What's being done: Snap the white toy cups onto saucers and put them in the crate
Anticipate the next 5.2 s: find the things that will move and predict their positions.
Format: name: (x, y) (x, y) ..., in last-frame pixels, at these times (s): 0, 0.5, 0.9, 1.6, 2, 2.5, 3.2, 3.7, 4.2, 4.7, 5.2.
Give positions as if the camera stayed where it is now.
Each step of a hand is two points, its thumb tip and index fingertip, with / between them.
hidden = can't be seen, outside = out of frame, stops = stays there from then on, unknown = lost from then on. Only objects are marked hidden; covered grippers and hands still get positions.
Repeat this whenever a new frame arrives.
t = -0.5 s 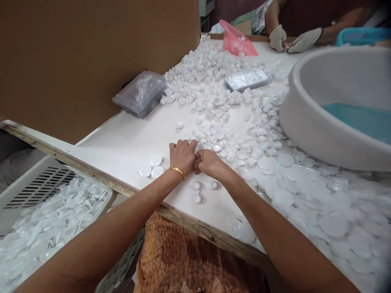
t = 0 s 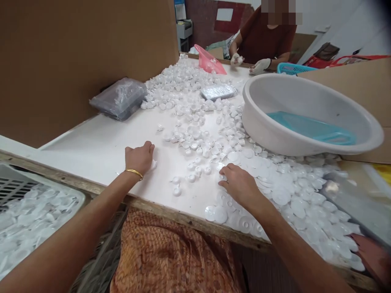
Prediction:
white toy saucer: (152, 164) (145, 165) (137, 166) stops
white toy saucer: hidden hidden (196, 158) (174, 161) hidden hidden hidden hidden (149, 163) stops
white toy saucer: hidden hidden hidden hidden hidden hidden hidden (229, 198) (194, 179) (175, 180) (176, 178)
left hand: (154, 146)/(152, 149) (162, 150)/(163, 152) (181, 162)/(185, 158) (167, 159)/(171, 159) (175, 145)/(175, 150) (176, 148)/(174, 149) (156, 147)/(151, 154) (161, 162)/(157, 172) (180, 172)/(180, 181) (174, 178)/(173, 177) (172, 176)/(173, 177)
right hand: (224, 181)/(223, 176) (231, 170)/(229, 172) (200, 158)/(198, 153) (177, 162)/(177, 157) (179, 162)/(177, 157) (183, 161)/(181, 154) (233, 189)/(231, 192) (228, 200)/(224, 192) (204, 181)/(203, 184) (184, 186)/(179, 185) (181, 190)/(175, 184)

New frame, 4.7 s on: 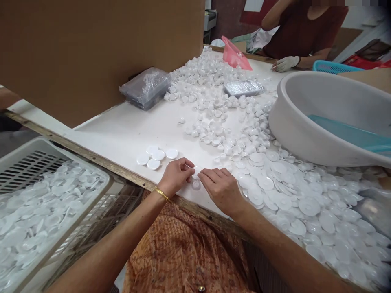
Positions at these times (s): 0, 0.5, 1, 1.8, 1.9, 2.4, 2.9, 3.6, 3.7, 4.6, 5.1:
white toy saucer: (197, 173) (198, 170) hidden hidden hidden hidden (173, 154) (177, 160) stops
white toy saucer: hidden hidden hidden hidden hidden hidden (234, 189) (197, 179) (196, 182) hidden hidden
left hand: (196, 171)/(194, 169) (193, 168)/(194, 169) (199, 156)/(197, 158) (199, 156)/(195, 161) (199, 158)/(196, 160) (199, 155)/(196, 158) (174, 140)/(170, 144) (195, 181)/(194, 183) (195, 182)/(193, 183) (205, 172)/(208, 161) (204, 163)/(205, 150)
right hand: (206, 180)/(200, 178) (202, 183)/(196, 177) (203, 183)/(197, 177) (202, 183)/(196, 175) (202, 183)/(196, 176) (203, 180)/(196, 173) (234, 190)/(234, 187) (197, 182)/(197, 179) (197, 182)/(196, 179) (198, 186)/(201, 181) (198, 183)/(199, 177)

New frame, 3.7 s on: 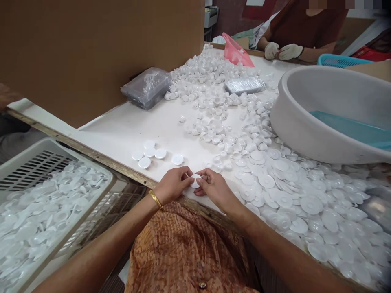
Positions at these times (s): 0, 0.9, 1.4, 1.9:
white toy saucer: (195, 180) hidden hidden (158, 158)
left hand: (194, 180)/(192, 181) (205, 170)/(208, 159) (204, 161)/(204, 148) (157, 142)/(156, 141)
right hand: (197, 180)/(196, 177) (197, 183)/(200, 179) (198, 181)/(199, 175) (204, 186)/(204, 189)

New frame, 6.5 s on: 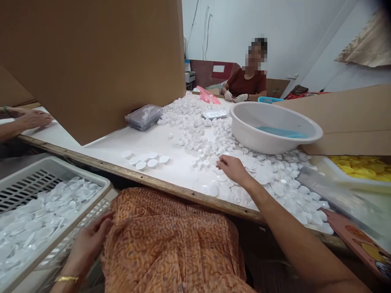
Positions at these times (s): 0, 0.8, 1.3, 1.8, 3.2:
left hand: (116, 212)/(118, 211) (192, 172)/(192, 168) (192, 168)/(189, 169) (191, 168)/(189, 169) (194, 157)/(192, 159)
right hand: (218, 162)/(217, 166) (200, 164)/(196, 161) (195, 169)/(192, 166) (192, 169)/(192, 167) (195, 170)/(195, 169)

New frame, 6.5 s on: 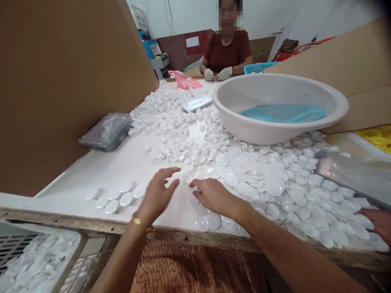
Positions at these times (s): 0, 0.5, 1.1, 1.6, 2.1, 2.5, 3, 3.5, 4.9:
white toy saucer: hidden (198, 179) (182, 192) (182, 194) (183, 195) (184, 195) (184, 196) (180, 187) hidden
left hand: (180, 178)/(180, 168) (178, 194)/(181, 188) (177, 191)/(177, 194) (179, 194)/(178, 194) (178, 180)/(178, 179) (186, 185)/(185, 179) (180, 171)/(182, 172) (181, 198)/(179, 187) (172, 198)/(172, 192)
right hand: (195, 190)/(190, 186) (197, 183)/(192, 177) (185, 190)/(181, 188) (184, 191)/(181, 190) (184, 194)/(181, 193) (184, 204)/(183, 193) (184, 198)/(182, 191) (179, 191)/(185, 188) (186, 200)/(183, 189)

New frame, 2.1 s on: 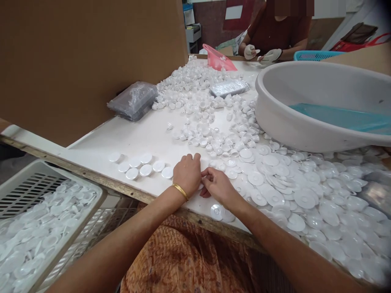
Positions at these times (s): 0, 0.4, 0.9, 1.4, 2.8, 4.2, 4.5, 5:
white toy saucer: (199, 179) (199, 180) (200, 181) (202, 171) hidden (153, 173) stops
white toy saucer: hidden hidden hidden hidden hidden (220, 186) (202, 174) (192, 180)
left hand: (197, 164)/(197, 163) (203, 171)/(203, 165) (201, 156)/(202, 157) (205, 183)/(203, 171) (192, 179)/(190, 174) (194, 185)/(196, 178) (193, 173)/(195, 176) (192, 176)/(189, 175)
right hand: (201, 179)/(199, 177) (200, 188)/(201, 178) (202, 183)/(201, 175) (205, 175)/(210, 174) (208, 186)/(205, 174) (221, 188)/(222, 192) (208, 176)/(198, 170) (201, 187)/(194, 181)

